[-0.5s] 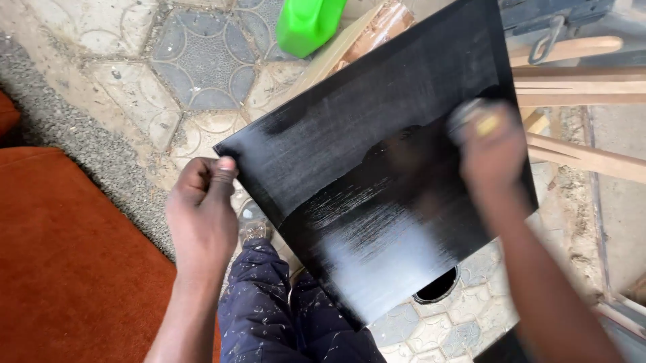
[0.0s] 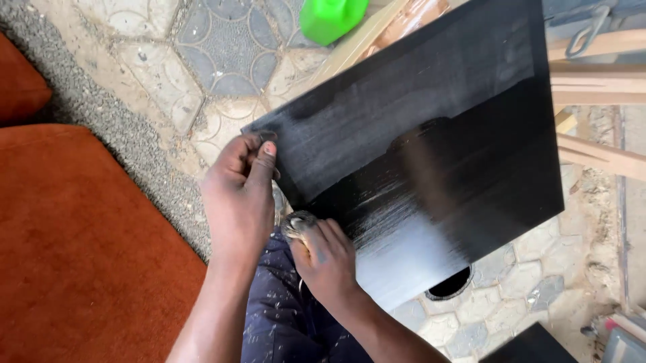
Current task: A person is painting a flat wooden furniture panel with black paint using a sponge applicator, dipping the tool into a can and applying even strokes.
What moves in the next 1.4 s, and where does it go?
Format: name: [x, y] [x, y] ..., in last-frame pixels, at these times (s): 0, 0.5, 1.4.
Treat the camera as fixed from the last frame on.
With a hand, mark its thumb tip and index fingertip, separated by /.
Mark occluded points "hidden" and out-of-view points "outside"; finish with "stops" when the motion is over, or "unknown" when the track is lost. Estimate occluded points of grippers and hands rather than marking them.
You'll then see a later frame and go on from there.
black wooden panel: [422, 153] [422, 154] [434, 140]
paint-stained sponge applicator: [299, 226] [488, 117] [300, 198]
left hand: [264, 141]/[277, 148] [271, 141]/[283, 155] [298, 124]/[279, 170]
right hand: [299, 234]/[297, 231] [485, 111]/[498, 114] [298, 218]/[304, 225]

